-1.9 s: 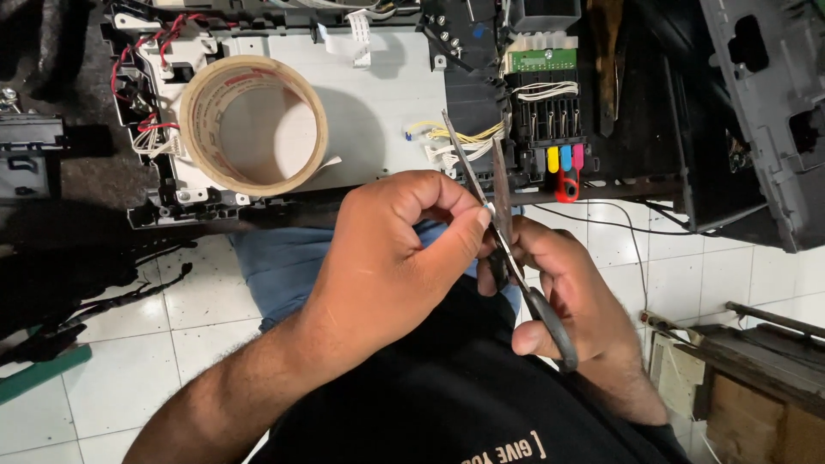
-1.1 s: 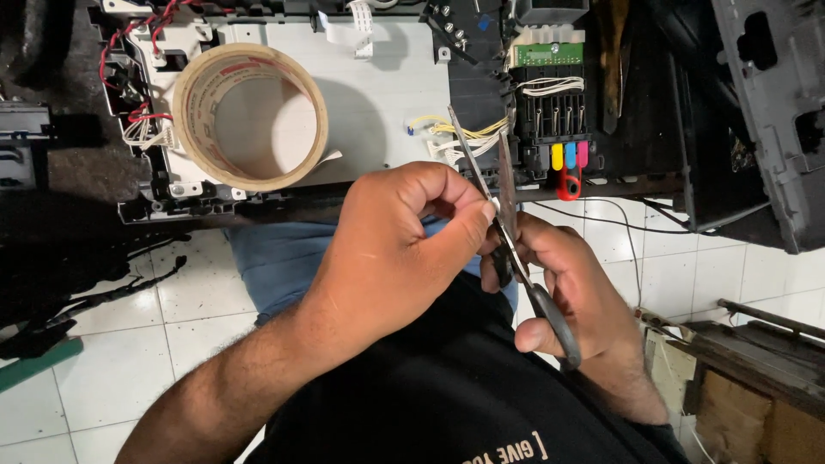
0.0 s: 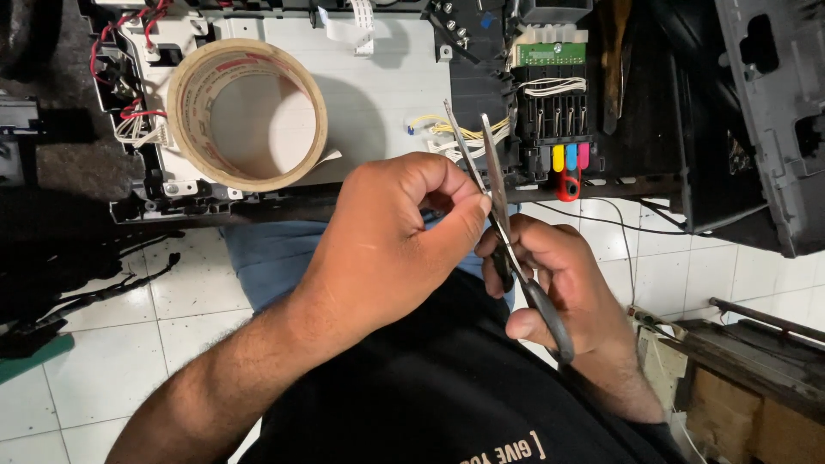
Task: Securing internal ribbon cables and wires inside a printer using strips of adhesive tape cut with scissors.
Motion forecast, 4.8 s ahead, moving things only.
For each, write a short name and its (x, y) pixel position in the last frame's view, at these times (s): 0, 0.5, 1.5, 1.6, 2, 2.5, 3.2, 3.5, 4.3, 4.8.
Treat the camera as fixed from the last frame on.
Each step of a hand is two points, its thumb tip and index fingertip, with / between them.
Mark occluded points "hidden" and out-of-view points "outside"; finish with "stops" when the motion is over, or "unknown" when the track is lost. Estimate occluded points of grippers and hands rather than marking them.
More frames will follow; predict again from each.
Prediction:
black-handled scissors: (505, 244) (507, 238) (504, 233) (504, 233) (499, 230) (500, 223) (501, 182) (457, 163) (433, 146) (421, 133)
small blue and white tab: (489, 197) (486, 193) (484, 189) (482, 187) (477, 187) (480, 183) (450, 176) (421, 177) (387, 83) (399, 88)
left hand: (477, 200)/(476, 231) (476, 199)/(476, 226) (472, 190)/(472, 223) (468, 191)/(473, 223) (457, 197)/(463, 225) (468, 179)/(461, 203) (445, 171)/(453, 183) (413, 176)/(437, 162) (382, 100)/(382, 99) (364, 77)/(351, 37)
right hand: (518, 326)/(482, 259) (513, 319)/(482, 250) (510, 310)/(484, 254) (505, 309)/(485, 255) (491, 302)/(482, 255) (493, 300)/(483, 247) (497, 289)/(498, 194) (486, 209)/(523, 152) (415, 279)/(527, 182) (467, 221)/(511, 195)

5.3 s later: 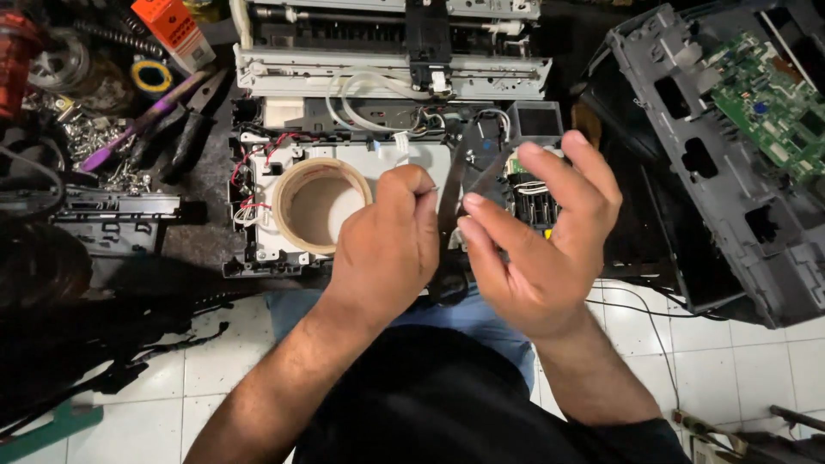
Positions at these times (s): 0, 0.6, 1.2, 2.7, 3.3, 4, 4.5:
black-handled scissors: (447, 219) (463, 215) (468, 217) (469, 214) (476, 217) (370, 270) (360, 255)
small blue and white tab: (432, 189) (464, 199) (471, 207) (465, 207) (481, 220) (332, 224) (323, 209)
left hand: (432, 200)/(422, 185) (459, 213)/(442, 197) (463, 227)/(452, 211) (461, 220)/(449, 203) (472, 227)/(465, 210) (327, 229)/(325, 227) (318, 217)/(318, 209)
right hand: (473, 208)/(470, 202) (492, 204)/(482, 206) (483, 200)/(483, 206) (493, 226)/(489, 224) (493, 216)/(482, 222) (682, 201)/(650, 237) (618, 199)/(611, 194)

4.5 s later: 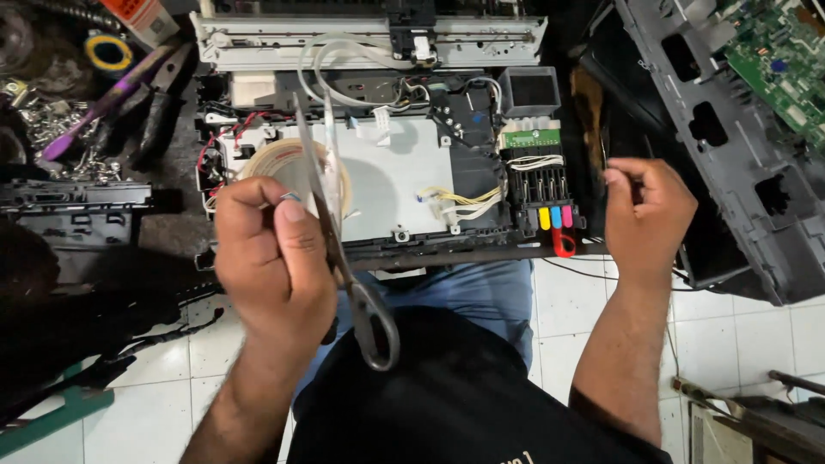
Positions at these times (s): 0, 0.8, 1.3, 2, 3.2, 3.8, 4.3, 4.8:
black-handled scissors: (335, 245) (337, 242) (383, 249) (316, 183) (253, 173) (253, 173) (247, 159) (249, 147)
roll of white tape: (294, 178) (294, 178) (294, 178) (294, 178) (294, 178) (294, 178) (263, 176) (260, 186)
small blue and white tab: (290, 197) (293, 202) (350, 218) (274, 236) (344, 249) (518, 218) (507, 211) (520, 200)
left hand: (283, 206)/(286, 196) (287, 208)/(292, 206) (340, 226)/(346, 223) (268, 241)/(282, 253) (334, 267)/(330, 243) (368, 283)/(324, 204) (269, 230)/(324, 177) (340, 279)/(293, 165)
right hand: (617, 172)/(611, 166) (661, 160)/(660, 202) (389, 318)/(402, 231) (357, 194)/(344, 150) (354, 241)/(358, 240) (523, 217)/(514, 225) (512, 210)/(503, 218) (528, 197)/(519, 205)

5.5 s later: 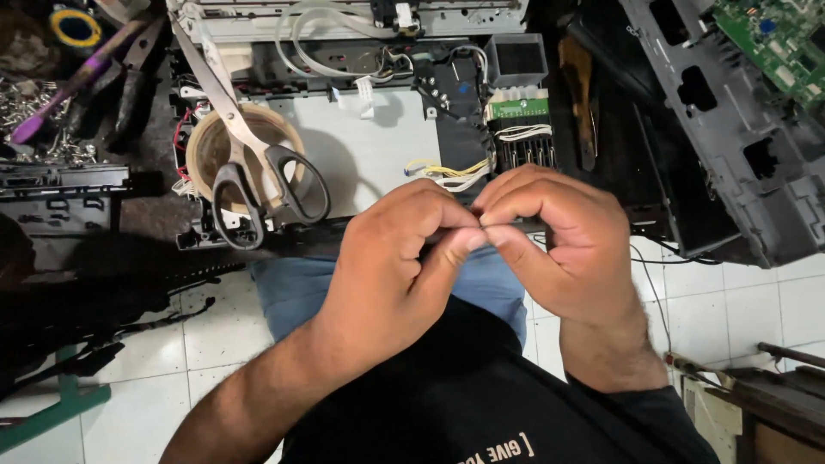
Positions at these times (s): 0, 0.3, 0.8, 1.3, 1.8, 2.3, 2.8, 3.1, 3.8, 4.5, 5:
small blue and white tab: (482, 227) (463, 226) (461, 223) (464, 236) (448, 223) (444, 226) (451, 224) (447, 223) (448, 214) hidden hidden
left hand: (486, 229)/(477, 239) (460, 224)/(459, 248) (447, 216)/(464, 227) (452, 223)/(478, 244) (437, 212)/(459, 235) (431, 210)/(456, 253) (439, 224)/(438, 233) (435, 219)/(441, 230) (424, 210)/(430, 225) (437, 207)/(432, 226) (429, 218)/(417, 239)
right hand: (484, 221)/(491, 224) (486, 258)/(489, 215) (467, 237)/(478, 216) (451, 241)/(455, 212) (460, 245)/(448, 215) (449, 210)/(448, 222) (448, 203)/(440, 218) (461, 228)/(454, 214) (454, 199)/(448, 207) (465, 213)/(460, 218) (460, 226)/(456, 225)

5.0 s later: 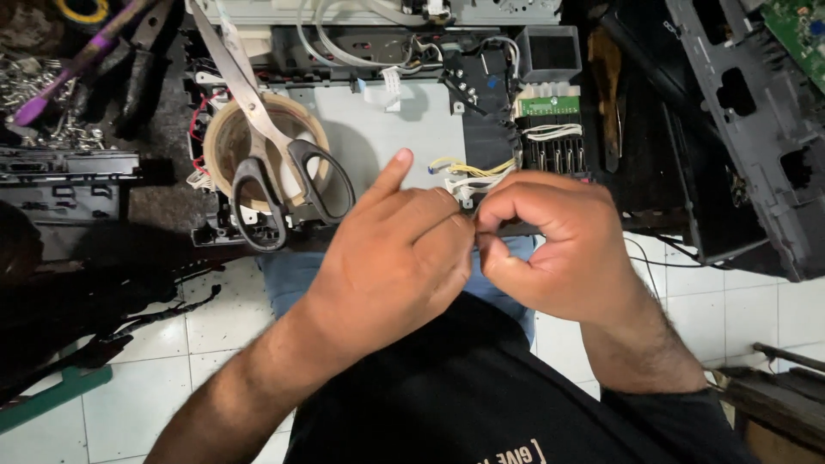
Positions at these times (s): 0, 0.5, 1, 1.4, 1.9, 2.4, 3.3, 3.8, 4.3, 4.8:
small blue and white tab: hidden (467, 247) (466, 263) (461, 271) hidden hidden (446, 141) stops
left hand: (461, 225)/(448, 247) (447, 240)/(449, 256) (456, 259)/(450, 278) (452, 274)/(446, 291) (427, 311)/(430, 272) (382, 342)/(397, 318) (349, 326)/(366, 307) (364, 318)/(381, 303) (370, 311)/(386, 300) (370, 309)/(386, 296)
right hand: (492, 234)/(489, 235) (482, 249)/(480, 250) (477, 259)/(487, 267) (472, 272)/(479, 278) (471, 201)/(469, 211) (431, 140)/(434, 154) (503, 84)/(494, 89) (503, 92)/(496, 75) (500, 96)/(496, 87) (498, 94)/(501, 97)

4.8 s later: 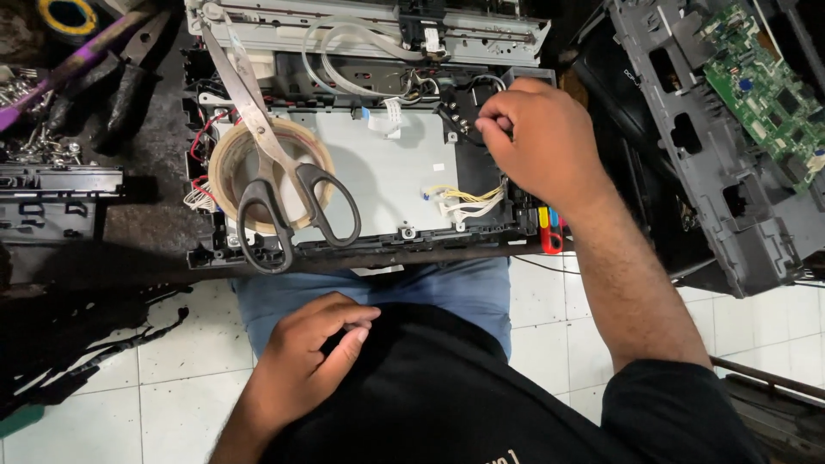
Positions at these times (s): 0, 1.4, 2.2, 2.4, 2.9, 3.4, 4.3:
black-handled scissors: (266, 139) (266, 139) (266, 139) (282, 161) (354, 216) (443, 201) (371, 198)
roll of white tape: (271, 175) (271, 175) (271, 175) (271, 175) (271, 175) (271, 175) (245, 199)
left hand: (365, 329)/(379, 316) (314, 231)/(297, 194) (340, 235)/(321, 228) (354, 266)/(355, 257) (382, 310)/(403, 314) (290, 278)/(283, 247) (249, 241)/(204, 208)
right hand: (486, 124)/(487, 127) (539, 225)/(539, 233) (513, 234)/(506, 237) (432, 217)/(427, 229) (417, 241)/(415, 258) (517, 246)/(508, 250) (436, 213)/(432, 225)

